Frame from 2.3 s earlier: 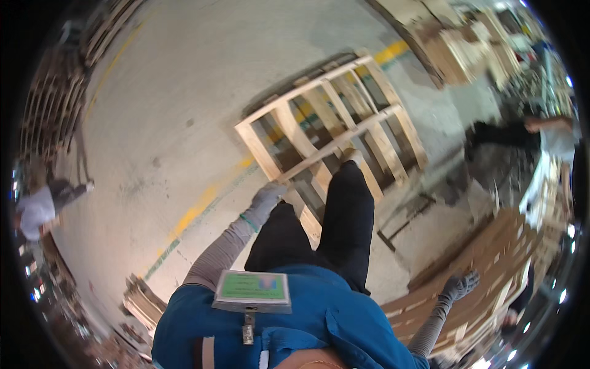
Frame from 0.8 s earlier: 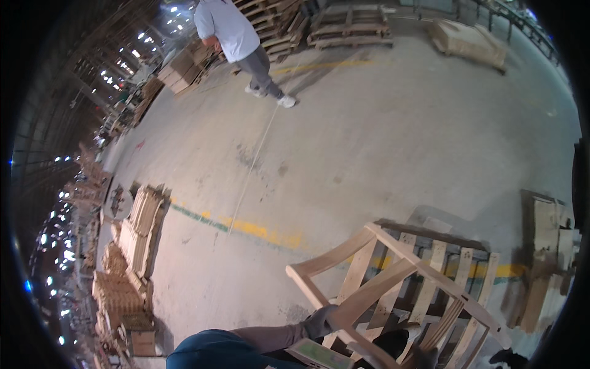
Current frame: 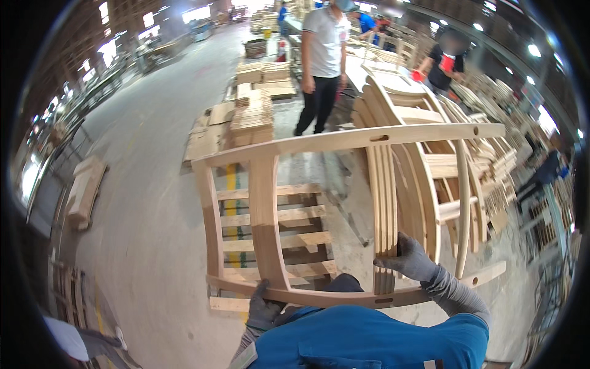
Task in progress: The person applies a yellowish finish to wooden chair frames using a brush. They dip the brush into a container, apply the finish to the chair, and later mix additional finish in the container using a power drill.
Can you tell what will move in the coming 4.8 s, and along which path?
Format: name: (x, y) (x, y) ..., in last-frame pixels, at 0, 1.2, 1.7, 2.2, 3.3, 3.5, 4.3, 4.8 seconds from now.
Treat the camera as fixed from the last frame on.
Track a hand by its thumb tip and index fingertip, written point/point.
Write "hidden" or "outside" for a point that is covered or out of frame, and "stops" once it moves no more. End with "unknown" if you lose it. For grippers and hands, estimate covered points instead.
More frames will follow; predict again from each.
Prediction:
wooden chair back frame: (341, 218) (426, 153) (438, 159) (444, 156) stops
thin applicator stick: hidden hidden hidden (449, 170) (449, 170) (449, 170) (463, 143) (498, 144)
left hand: (265, 282)/(272, 277) (423, 244)/(400, 224) (422, 264)/(416, 261) (462, 242)/(458, 229) (467, 201)/(457, 204) (452, 190)/(443, 188) (473, 146)/(474, 149) (428, 143)/(419, 136)
right hand: (377, 261)/(383, 243) (451, 192)/(449, 188) (482, 268)/(485, 263) (502, 281)/(503, 278) (508, 229)/(506, 229) (506, 200)/(504, 198) (487, 144)/(485, 134) (500, 142)/(495, 139)

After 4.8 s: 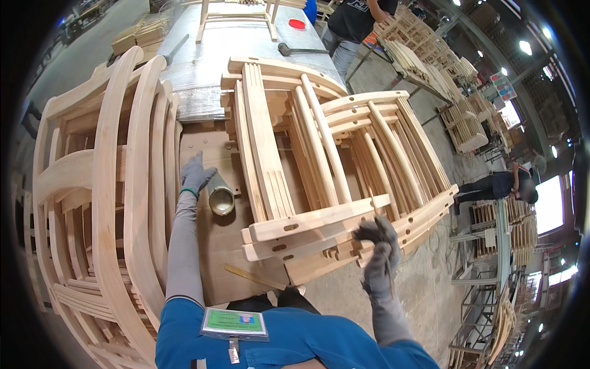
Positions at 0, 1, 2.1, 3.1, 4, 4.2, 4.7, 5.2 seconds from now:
glue cup with metal flap: (220, 198) (219, 300) hidden hidden hidden hidden hidden hidden
thin applicator stick: (382, 235) (400, 332) hidden outside outside outside outside outside
left hand: (215, 166)/(202, 150) (201, 291)/(200, 281) unknown
right hand: (383, 245)/(377, 218) (397, 346)/(401, 334) unknown

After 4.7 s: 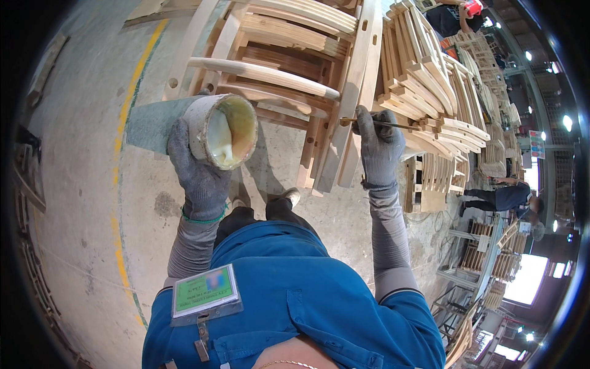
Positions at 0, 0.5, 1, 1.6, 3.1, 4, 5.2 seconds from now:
glue cup with metal flap: (218, 130) (221, 133) (249, 142) (177, 148) (122, 191) (153, 48) (156, 37)
thin applicator stick: (383, 123) (390, 129) (351, 179) (273, 193) (162, 52) (249, 12) outside
left hand: (171, 129)/(194, 102) (175, 132)/(197, 101) (191, 138)/(228, 98) (153, 170)/(151, 123) (105, 209)/(102, 189) (111, 54)/(147, 29) (130, 44)/(140, 30)
right hand: (362, 115)/(365, 123) (372, 121)/(375, 125) (317, 181)/(330, 166) (290, 202)/(294, 183) (155, 73)/(164, 65) (208, 36)/(212, 11) outside

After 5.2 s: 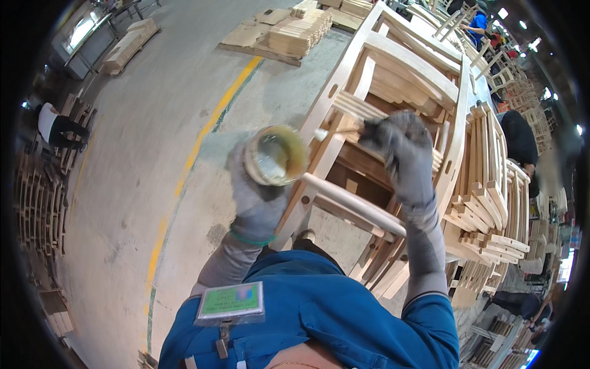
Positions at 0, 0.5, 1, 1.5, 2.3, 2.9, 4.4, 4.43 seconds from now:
glue cup with metal flap: (273, 157) (219, 178) (218, 178) (223, 174) (297, 155) (300, 156) (243, 138) (242, 138)
thin applicator stick: (364, 132) (366, 68) (353, 76) (358, 67) (384, 195) (367, 244) (469, 159) (469, 158)
left hand: (247, 159)/(254, 135) (189, 178)/(206, 159) (196, 178)/(204, 162) (228, 182)/(207, 159) (245, 148)/(287, 111) (245, 147)/(292, 115) (260, 162)/(222, 122) (260, 162)/(221, 122)
right hand: (383, 132)/(379, 123) (353, 69)/(352, 69) (343, 84)/(345, 82) (344, 78)/(345, 74) (359, 196)/(374, 182) (355, 246)/(370, 234) (459, 156)/(466, 158) (458, 157)/(464, 159)

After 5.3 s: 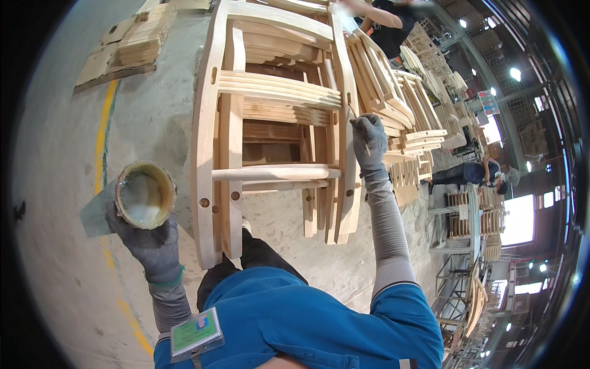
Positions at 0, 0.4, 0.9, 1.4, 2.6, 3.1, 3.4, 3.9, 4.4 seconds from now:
wooden chair back frame: (279, 89) (289, 89) (354, 48) (366, 67) (366, 67) hidden hidden hidden hidden
glue cup with metal flap: (143, 196) (167, 215) (248, 128) (284, 166) (430, 213) (429, 160) (431, 136) (429, 112) (430, 110)
thin applicator stick: (360, 127) (351, 215) (375, 196) (394, 181) (453, 250) (457, 200) (458, 164) (449, 129) (442, 127)
left hand: (136, 209)/(116, 187) (157, 222)/(164, 198) (237, 133)/(242, 105) (267, 174)/(265, 145) (431, 202)/(431, 200) (429, 151)/(430, 148) (429, 125)/(431, 127) (428, 106)/(425, 102) (432, 105)/(424, 97)
right hand: (356, 123)/(358, 123) (334, 219)/(359, 199) (387, 142)/(400, 124) (394, 184)/(401, 175) (452, 247)/(453, 246) (457, 198)/(457, 197) (456, 162)/(458, 160) (444, 127)/(445, 122) (440, 130)/(441, 126)

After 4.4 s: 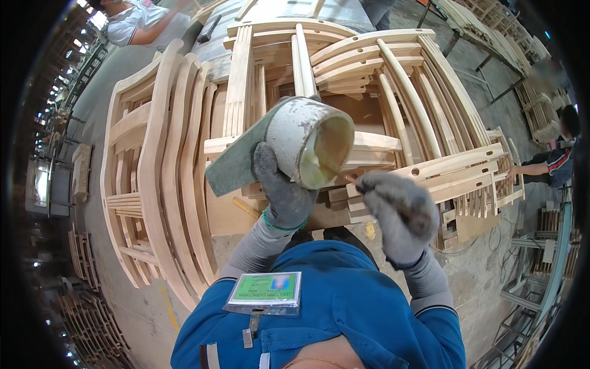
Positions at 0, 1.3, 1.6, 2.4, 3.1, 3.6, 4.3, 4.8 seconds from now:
glue cup with metal flap: (306, 142) (231, 153) (233, 154) (253, 132) (214, 108) (177, 96) (180, 89) (185, 93)
thin applicator stick: (378, 192) (370, 105) (369, 106) (386, 104) (275, 126) outside (337, 3) (336, 4)
left hand: (251, 146)/(286, 108) (205, 165)/(210, 139) (199, 167)/(213, 138) (214, 134)/(234, 111) (181, 124)/(196, 99) (152, 110)/(163, 90) (162, 96)/(169, 84) (161, 102)/(172, 88)
right hand: (365, 204)/(371, 188) (356, 114)/(361, 113) (353, 115)/(363, 116) (372, 105)/(376, 100) (268, 135)/(269, 115) outside (325, 5)/(332, 9) (325, 4)/(330, 9)

